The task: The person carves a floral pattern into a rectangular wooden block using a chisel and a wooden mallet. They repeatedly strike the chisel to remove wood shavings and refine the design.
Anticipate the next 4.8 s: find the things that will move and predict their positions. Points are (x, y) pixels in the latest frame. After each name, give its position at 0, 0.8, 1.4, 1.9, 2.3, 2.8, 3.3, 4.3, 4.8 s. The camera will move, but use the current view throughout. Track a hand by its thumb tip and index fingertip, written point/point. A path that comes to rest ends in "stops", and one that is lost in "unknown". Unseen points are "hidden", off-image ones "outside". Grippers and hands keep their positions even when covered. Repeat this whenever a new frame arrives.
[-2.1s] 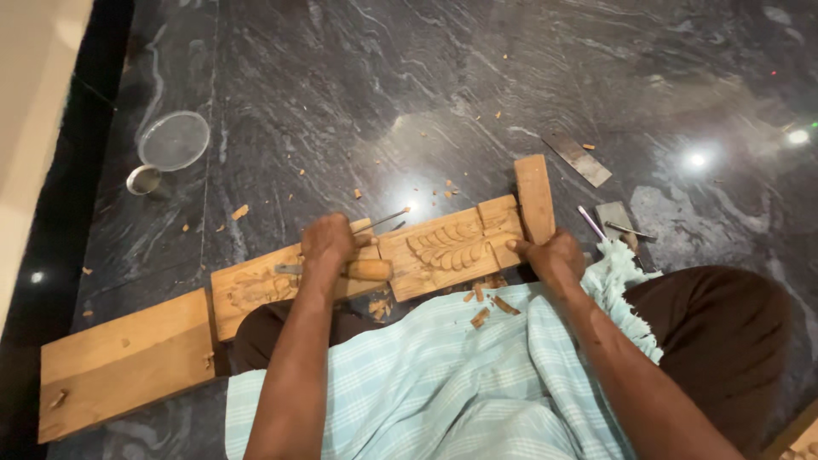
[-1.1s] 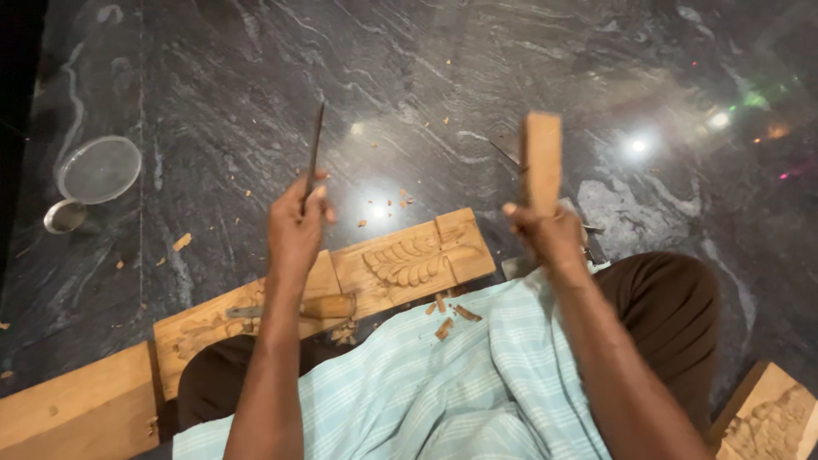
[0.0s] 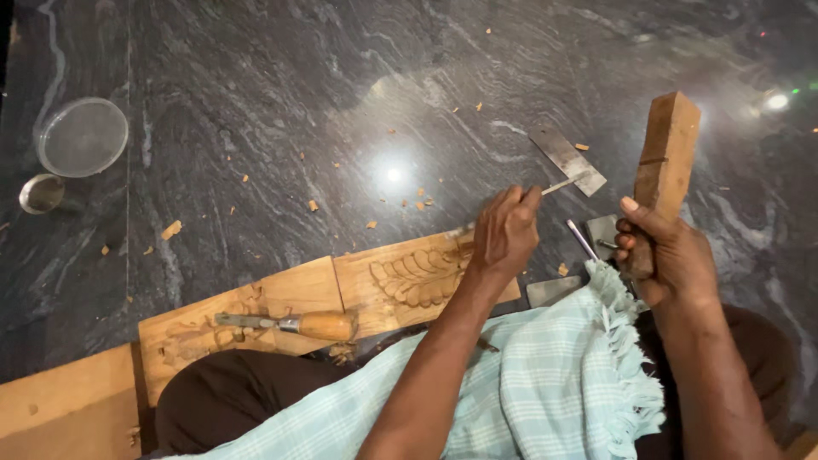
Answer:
wooden mallet: (665, 169) (617, 172) (610, 175) (601, 175) (586, 176) (506, 18) (411, 72) (418, 90) (419, 66)
thin all-metal chisel: (534, 195) (361, 214) stops
wooden-handled chisel: (289, 325) (287, 342) (289, 260) (348, 189) (358, 184) (368, 180) (374, 184) (384, 199) (386, 201)
left hand: (531, 208)/(537, 190) (336, 281)/(338, 275) (330, 219)/(319, 209) (323, 116)/(359, 136) (371, 122)/(381, 140) (406, 139)/(399, 142) (413, 145)/(405, 145) (418, 156)/(409, 159) (412, 155)/(415, 156)
right hand: (628, 204)/(633, 210) (584, 224)/(602, 222) (581, 229)/(597, 225) (582, 234)/(605, 227) (569, 237)/(597, 222) (495, 97)/(532, 42) (465, 111)/(435, 39) (467, 124)/(446, 76) (457, 124)/(458, 57)

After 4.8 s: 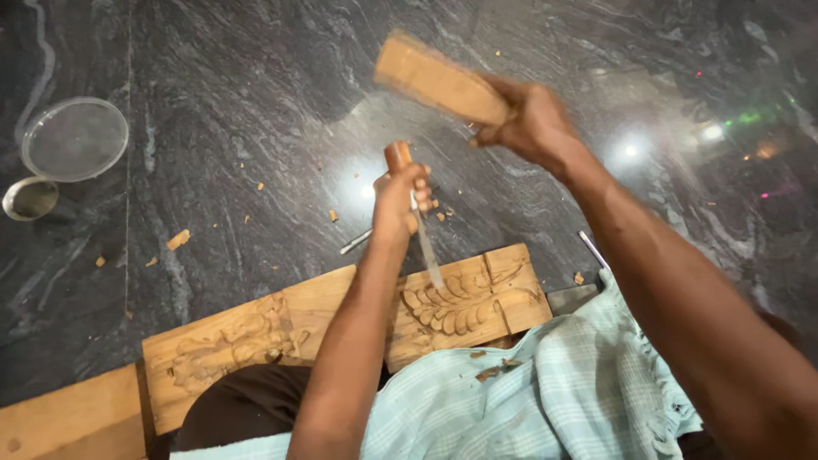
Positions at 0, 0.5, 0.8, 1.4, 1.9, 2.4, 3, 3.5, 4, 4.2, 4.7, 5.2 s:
wooden mallet: (444, 83) (549, 74) (537, 51) (481, 84) (536, 83) (520, 66) (473, 129) (523, 151) (550, 148) (569, 182) (520, 228) (534, 201)
wooden-handled chisel: (417, 215) (408, 213) (418, 214) (426, 217) (408, 210) (415, 211) (428, 216) (446, 220) (447, 224) (400, 196) (386, 206) (367, 331)
left hand: (422, 168)/(423, 169) (417, 148)/(410, 165) (438, 155)/(429, 166) (444, 174)/(436, 172) (424, 160)/(415, 163) (432, 165)/(423, 162) (449, 178)/(439, 173) (478, 192)/(470, 188) (484, 203)/(486, 195) (423, 154)/(438, 140) (409, 222)/(395, 193) (414, 328)/(403, 273)
right hand: (479, 142)/(480, 78) (546, 150)/(576, 79) (516, 113)/(550, 31) (497, 149)/(512, 80) (530, 155)/(570, 84) (505, 126)/(542, 46) (515, 184)/(511, 122) (550, 208)/(557, 150) (553, 213)/(581, 157) (568, 235)/(591, 218) (509, 271)/(528, 282) (508, 240)/(526, 262)

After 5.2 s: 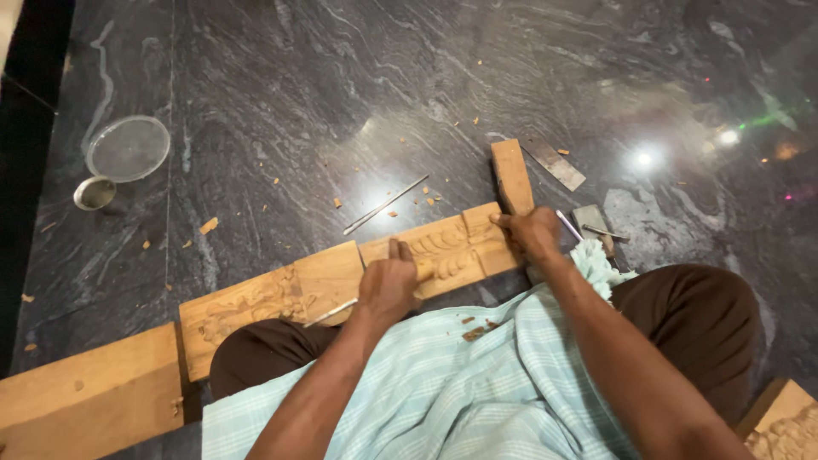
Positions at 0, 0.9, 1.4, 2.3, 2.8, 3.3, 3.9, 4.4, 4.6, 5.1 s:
wooden mallet: (514, 181) (583, 93) (626, 105) (671, 113) (614, 138) (597, 157) (606, 151) (583, 163) (588, 158) (602, 149)
wooden-handled chisel: (371, 294) (397, 137) (508, 199) (501, 199) (501, 204) (501, 204) (497, 206) (492, 204) (488, 194) (499, 204)
wooden block with carved leaf pattern: (441, 254) (420, 253) stops
left hand: (412, 293)/(400, 245) (424, 136)/(410, 113) (560, 173)/(536, 172) (541, 182)/(526, 168) (534, 188)/(528, 171) (536, 189)/(526, 176) (529, 191)/(524, 177) (525, 189)/(518, 179) (521, 170)/(509, 159) (533, 182)/(528, 173)
right hand: (494, 218)/(511, 236) (571, 135)/(580, 140) (601, 139)/(607, 143) (621, 163)/(648, 160) (585, 193)/(606, 155) (581, 209)/(601, 170) (581, 207)/(586, 177) (576, 213)/(590, 174) (579, 207)/(594, 166) (585, 196)/(605, 155)

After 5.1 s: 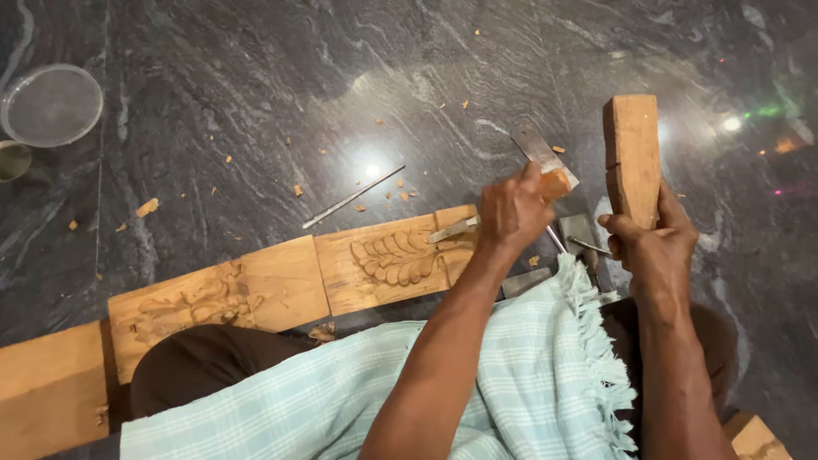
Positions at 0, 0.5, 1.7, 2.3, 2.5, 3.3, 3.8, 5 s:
wooden mallet: (634, 165) (608, 148) (599, 215) (622, 216) (645, 209) (594, 207) (591, 204) (632, 183)
wooden-handled chisel: (500, 210) (499, 200) (500, 225) (497, 224) (513, 226) (496, 210) (492, 208) (496, 201)
left hand: (543, 189)/(538, 178) (534, 181)/(526, 168) (544, 217)/(543, 208) (543, 225)/(541, 217) (554, 232)/(562, 209) (533, 200)/(535, 185) (531, 192)/(529, 179) (537, 188)/(532, 175)
right hand: (604, 219)/(635, 172) (597, 215)/(644, 153) (588, 269)/(631, 216) (592, 270)/(622, 226) (606, 261)/(644, 219) (586, 259)/(623, 205) (580, 256)/(616, 200) (594, 243)/(636, 190)

